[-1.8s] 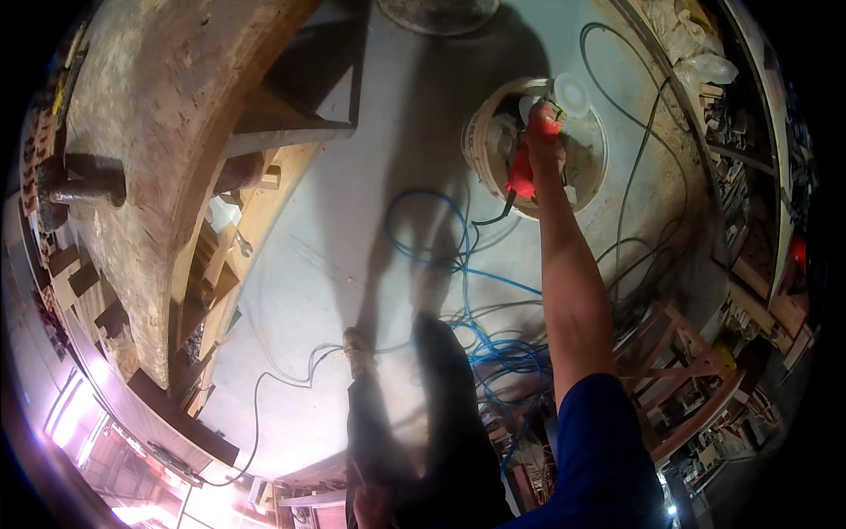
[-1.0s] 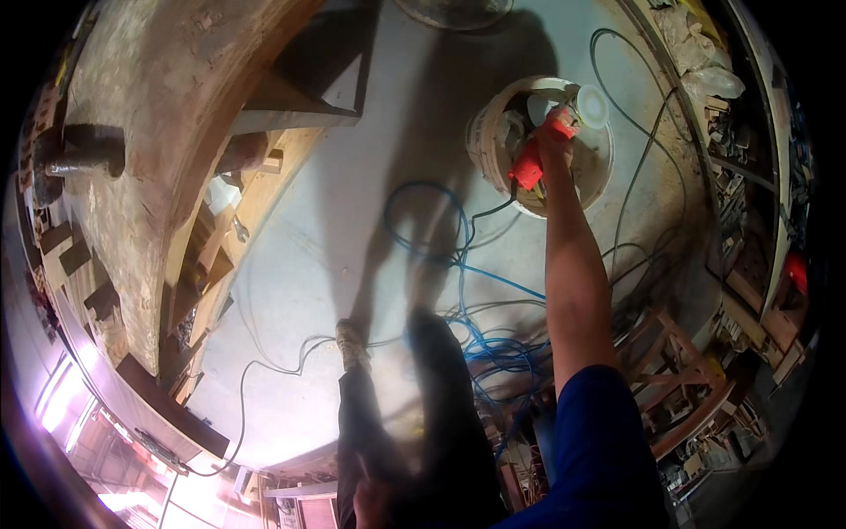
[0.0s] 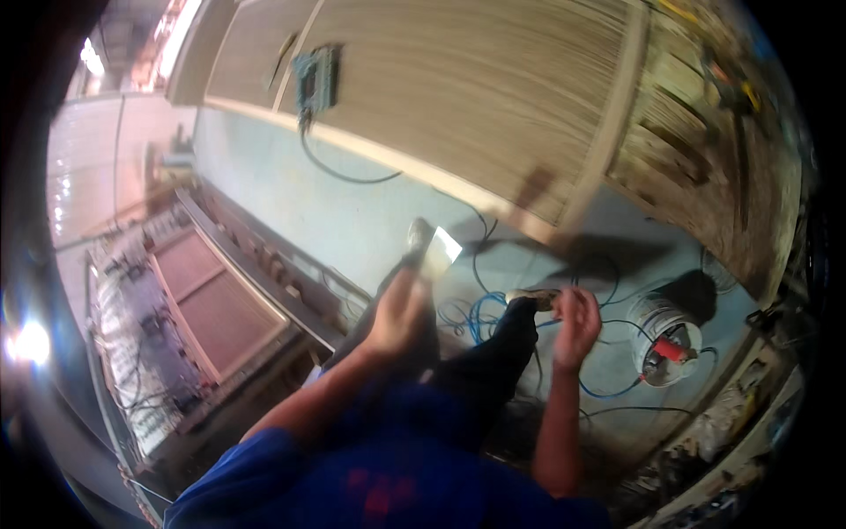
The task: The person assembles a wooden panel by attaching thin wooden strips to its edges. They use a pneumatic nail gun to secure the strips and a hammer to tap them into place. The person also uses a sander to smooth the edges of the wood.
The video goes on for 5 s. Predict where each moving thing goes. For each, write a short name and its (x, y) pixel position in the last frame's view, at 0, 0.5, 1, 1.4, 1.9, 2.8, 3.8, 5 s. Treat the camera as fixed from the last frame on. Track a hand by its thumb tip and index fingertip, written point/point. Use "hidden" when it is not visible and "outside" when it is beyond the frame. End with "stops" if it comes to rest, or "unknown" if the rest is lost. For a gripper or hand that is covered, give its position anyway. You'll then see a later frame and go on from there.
narrow putty knife with wooden handle: (435, 261) (278, 201) (246, 130) (277, 105) (231, 125) (267, 61) outside outside
left hand: (423, 282)/(422, 297) (276, 224)/(281, 226) (223, 170)/(239, 173) (244, 146)/(247, 143) (239, 127)/(243, 120) (258, 142)/(256, 135) (258, 75)/(249, 67) (286, 70)/(281, 65)
right hand: (568, 296)/(566, 290) (283, 162)/(289, 158) (257, 137)/(253, 129) (266, 106)/(268, 98) (222, 118)/(224, 108) (266, 77)/(262, 71) outside outside

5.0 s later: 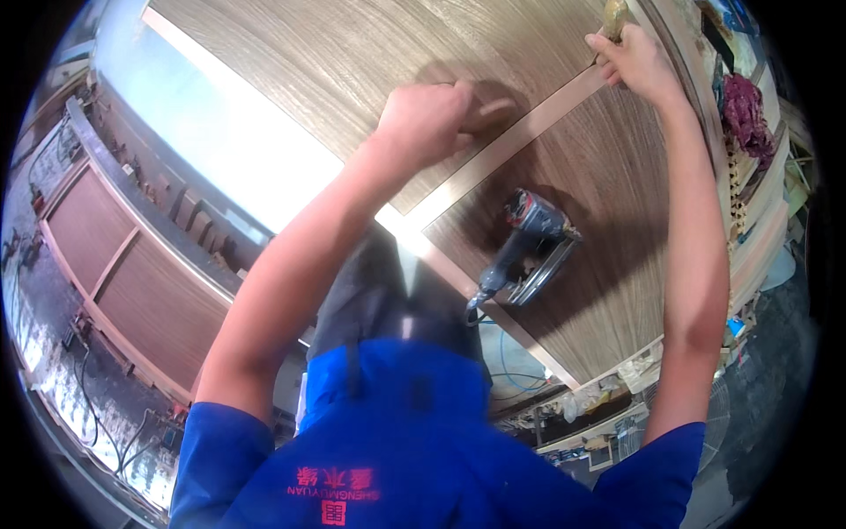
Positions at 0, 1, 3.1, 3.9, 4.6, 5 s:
narrow putty knife with wooden handle: (611, 26) (606, 22) hidden (636, 193) stops
wide scraper with wooden handle: (473, 116) (449, 211) hidden hidden (453, 212) (438, 205)
gray and red pneumatic nail gun: (531, 246) (531, 246) outside outside (472, 327) (419, 278)
left hand: (466, 134)/(451, 99) (436, 206)/(451, 181) (525, 235)/(522, 224) (524, 234)/(523, 237) (432, 210)/(473, 184) (419, 204)/(477, 180)
right hand: (584, 33)/(601, 45) (581, 32)/(596, 41) outside outside (447, 342)/(453, 345) (388, 302)/(403, 291)

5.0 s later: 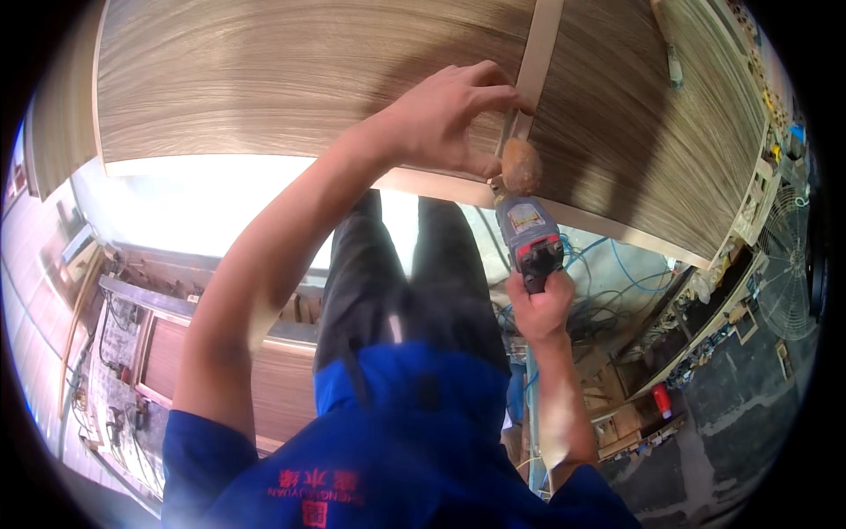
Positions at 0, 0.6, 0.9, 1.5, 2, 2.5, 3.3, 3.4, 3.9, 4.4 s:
wide scraper with wooden handle: (516, 151) (530, 160) (533, 161) (541, 161) (547, 160) (589, 168) (151, 212) (142, 198) (132, 194) (133, 196)
gray and red pneumatic nail gun: (529, 238) (532, 235) (543, 234) (538, 241) (533, 243) (556, 275) (109, 153) (91, 155) (82, 165) (80, 168)
left hand: (492, 163)/(533, 106) (499, 166)/(536, 107) (496, 165)/(534, 106) (498, 163)/(532, 107) (504, 164)/(535, 104) (560, 167)/(566, 130) (143, 198)/(151, 182) (132, 187)/(142, 172) (118, 184)/(133, 165) (120, 187)/(134, 164)
right hand: (512, 278)/(521, 259) (513, 268)/(520, 262) (522, 266)/(528, 259) (510, 279)/(517, 271) (500, 280)/(506, 267) (530, 309)/(537, 309) (155, 162)/(155, 147) (129, 156)/(128, 146) (113, 156)/(114, 147) (112, 154)/(111, 145)

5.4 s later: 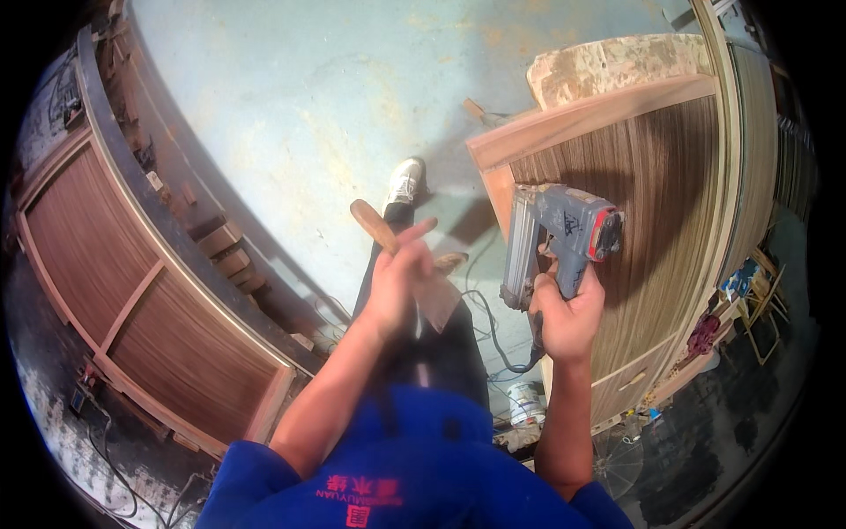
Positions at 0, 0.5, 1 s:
wide scraper with wooden handle: (406, 261) (390, 265) (400, 278)
gray and red pneumatic nail gun: (562, 241) (549, 257) (520, 359)
left hand: (419, 243)/(430, 225) (408, 253)/(423, 239) (424, 277)/(429, 247)
right hand: (542, 274)/(546, 261) (525, 297)/(531, 276) (505, 392)/(514, 377)

